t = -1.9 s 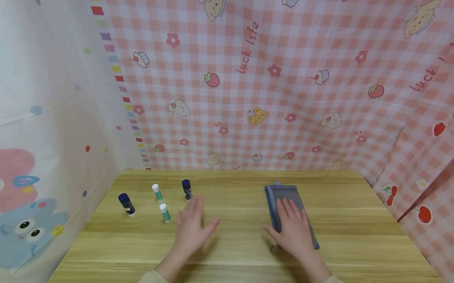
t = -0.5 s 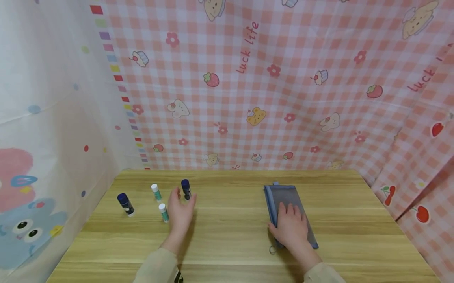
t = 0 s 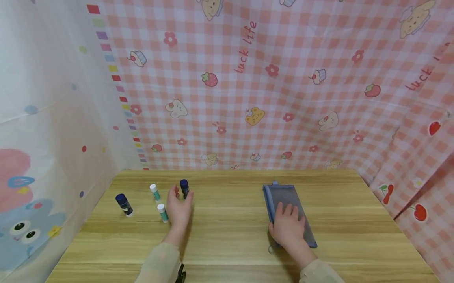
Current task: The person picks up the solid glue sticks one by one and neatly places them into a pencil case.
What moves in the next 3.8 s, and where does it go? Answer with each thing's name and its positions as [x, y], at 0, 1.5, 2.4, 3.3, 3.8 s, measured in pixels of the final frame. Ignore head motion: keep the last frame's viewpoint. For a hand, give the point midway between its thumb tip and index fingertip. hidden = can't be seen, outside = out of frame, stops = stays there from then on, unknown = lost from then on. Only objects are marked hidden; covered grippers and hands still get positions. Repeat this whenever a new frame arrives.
dark blue glue stick: [185, 189] [185, 189] [193, 193] [227, 203] [245, 209]
left hand: [185, 186] [186, 185] [192, 187] [225, 195] [244, 202]

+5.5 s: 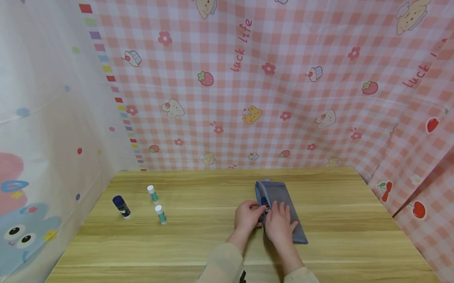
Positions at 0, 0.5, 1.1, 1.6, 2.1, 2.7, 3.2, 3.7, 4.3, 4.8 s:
dark blue glue stick: [266, 208] [282, 199] stops
left hand: [260, 202] [259, 202] [245, 201] [230, 196] [217, 191] [200, 193] [176, 190] [152, 192] [126, 194] [120, 195]

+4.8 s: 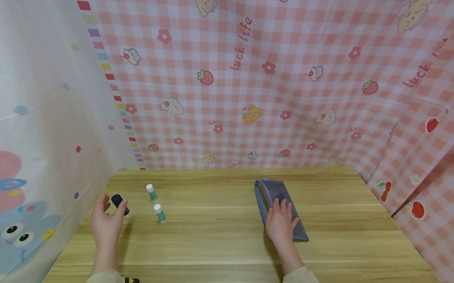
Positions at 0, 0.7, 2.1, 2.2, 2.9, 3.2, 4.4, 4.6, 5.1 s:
dark blue glue stick: [120, 204] [120, 204] [119, 208] [119, 209] [121, 203] [121, 196] [169, 189] [179, 191] [204, 199]
left hand: [119, 194] [120, 197] [120, 201] [119, 201] [121, 196] [122, 189] [169, 182] [179, 184] [204, 191]

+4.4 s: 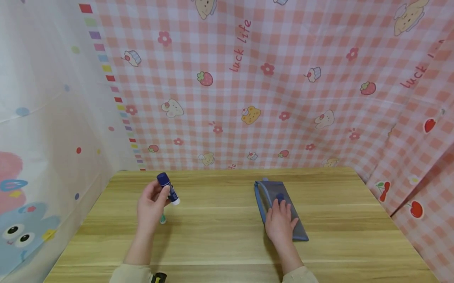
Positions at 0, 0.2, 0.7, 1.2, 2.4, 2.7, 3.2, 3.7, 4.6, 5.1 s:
dark blue glue stick: [169, 189] [179, 191] [204, 199] [225, 204] [254, 210] [257, 210] [263, 212] hidden hidden hidden
left hand: [169, 182] [179, 184] [203, 191] [223, 195] [253, 200] [256, 201] [260, 203] [260, 203] [250, 204] [236, 202]

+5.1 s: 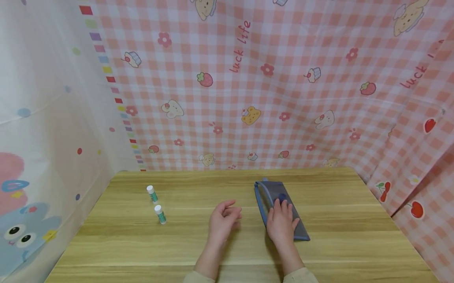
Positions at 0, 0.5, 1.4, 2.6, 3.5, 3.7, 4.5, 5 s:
green glue stick with white cap: [160, 215] [160, 215] [160, 215] [160, 215] [160, 214] [161, 215] [181, 216] [201, 209]
left hand: [236, 202] [214, 199] [176, 196] [160, 203] [163, 206] [164, 207] [182, 205] [202, 199]

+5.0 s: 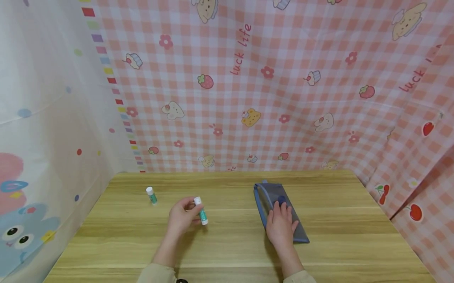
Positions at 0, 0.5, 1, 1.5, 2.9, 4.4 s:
green glue stick with white cap: [201, 211] [224, 211] [242, 212] [255, 210] [270, 209] [270, 209]
left hand: [202, 201] [223, 200] [241, 201] [252, 199] [258, 201] [222, 196]

